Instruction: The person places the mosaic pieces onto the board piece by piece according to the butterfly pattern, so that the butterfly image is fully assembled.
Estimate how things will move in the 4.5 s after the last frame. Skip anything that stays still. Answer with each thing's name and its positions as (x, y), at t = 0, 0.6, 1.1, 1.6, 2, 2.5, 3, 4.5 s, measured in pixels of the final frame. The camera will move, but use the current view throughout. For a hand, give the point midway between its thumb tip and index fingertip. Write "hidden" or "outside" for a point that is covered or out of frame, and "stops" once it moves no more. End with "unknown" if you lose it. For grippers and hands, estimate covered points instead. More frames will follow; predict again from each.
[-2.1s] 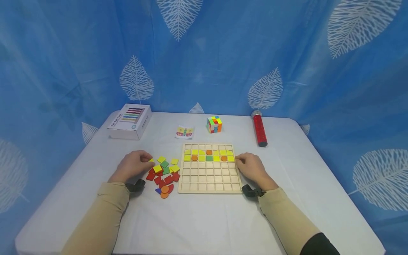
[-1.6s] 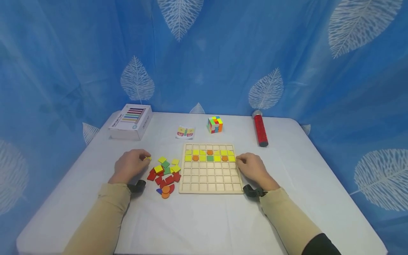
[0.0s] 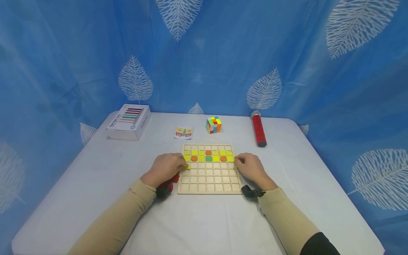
yellow square tile: (161, 160) (161, 160) (161, 160) (161, 160) (162, 159) (162, 160) (162, 160) (194, 165)
left hand: (188, 170) (188, 167) (176, 153) (161, 157) (161, 161) (161, 162) (162, 160) (193, 163)

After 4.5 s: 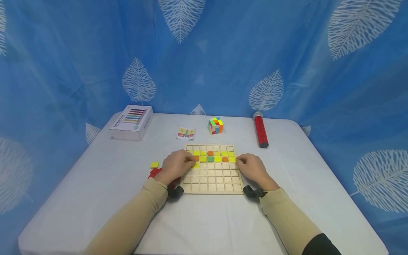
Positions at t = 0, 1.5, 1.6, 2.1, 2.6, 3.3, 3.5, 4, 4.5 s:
yellow square tile: (154, 165) (156, 164) (156, 164) (186, 161) (202, 162) stops
left hand: (195, 163) (156, 165) (156, 163) (183, 158) (202, 160) (202, 162) (185, 156) (166, 165) (164, 165)

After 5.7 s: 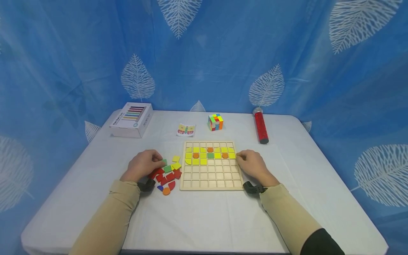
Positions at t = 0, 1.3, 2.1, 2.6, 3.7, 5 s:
green square tile: (164, 162) (166, 161) (199, 159) (211, 161) stops
left hand: (163, 164) (165, 159) (199, 157) (211, 159) (173, 153) (175, 160)

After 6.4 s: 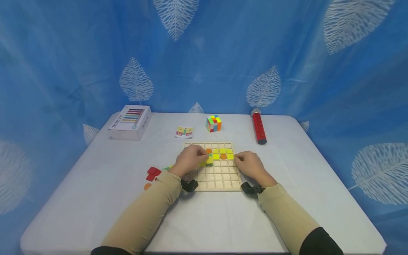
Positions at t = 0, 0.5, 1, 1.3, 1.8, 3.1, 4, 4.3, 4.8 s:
yellow square tile: (209, 160) (217, 162) stops
yellow square tile: (176, 167) (176, 167) (176, 167) (176, 167) (176, 167) (173, 164) (195, 164) (207, 161) (223, 161)
left hand: (208, 158) (216, 160) (216, 161) (193, 153) (175, 160) (173, 161) (196, 161) (209, 158) (226, 157)

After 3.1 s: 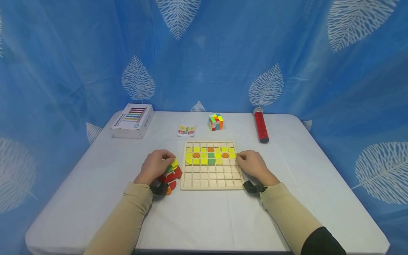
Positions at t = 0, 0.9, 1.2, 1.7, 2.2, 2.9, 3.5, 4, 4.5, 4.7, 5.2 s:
yellow square tile: (175, 163) (197, 163) (209, 160) (225, 160) stops
yellow quarter-circle tile: (175, 167) (175, 167) (175, 167) (175, 167) (175, 167) (175, 167) (176, 165) (175, 167) (185, 159) (198, 160) (232, 161)
left hand: (175, 160) (198, 159) (211, 157) (228, 156) (229, 159) (179, 159) (176, 169) (177, 167) (186, 156) (201, 156) (233, 159)

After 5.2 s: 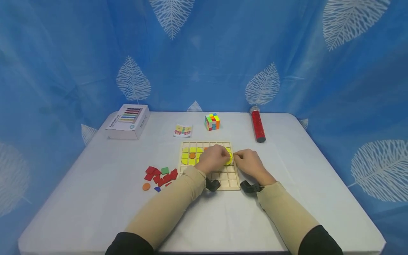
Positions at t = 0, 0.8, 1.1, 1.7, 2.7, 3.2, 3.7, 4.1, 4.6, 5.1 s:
left hand: (229, 159) (231, 165) (232, 166) (231, 162) (161, 161) (175, 174) (166, 164) (175, 164) (176, 169) (174, 170)

